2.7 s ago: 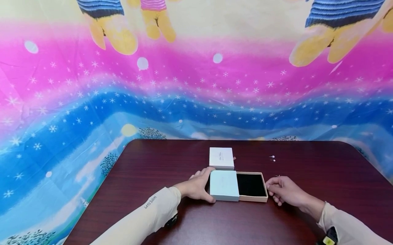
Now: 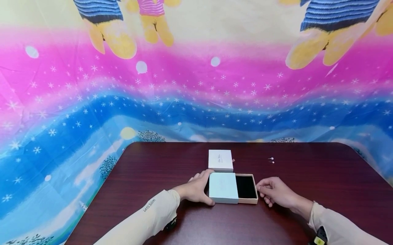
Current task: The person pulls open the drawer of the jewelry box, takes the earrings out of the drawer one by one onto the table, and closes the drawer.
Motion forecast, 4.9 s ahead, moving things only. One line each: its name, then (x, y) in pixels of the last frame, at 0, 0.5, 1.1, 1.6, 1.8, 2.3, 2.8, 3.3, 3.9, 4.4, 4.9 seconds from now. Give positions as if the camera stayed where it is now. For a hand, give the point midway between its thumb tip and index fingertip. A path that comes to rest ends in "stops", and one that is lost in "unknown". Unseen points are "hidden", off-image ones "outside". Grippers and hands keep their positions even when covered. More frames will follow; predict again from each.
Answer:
right hand: (258, 191) (256, 190) (254, 190) (252, 190) (252, 190) (250, 190) (248, 190) (246, 190) (245, 190) (243, 190) (241, 190)

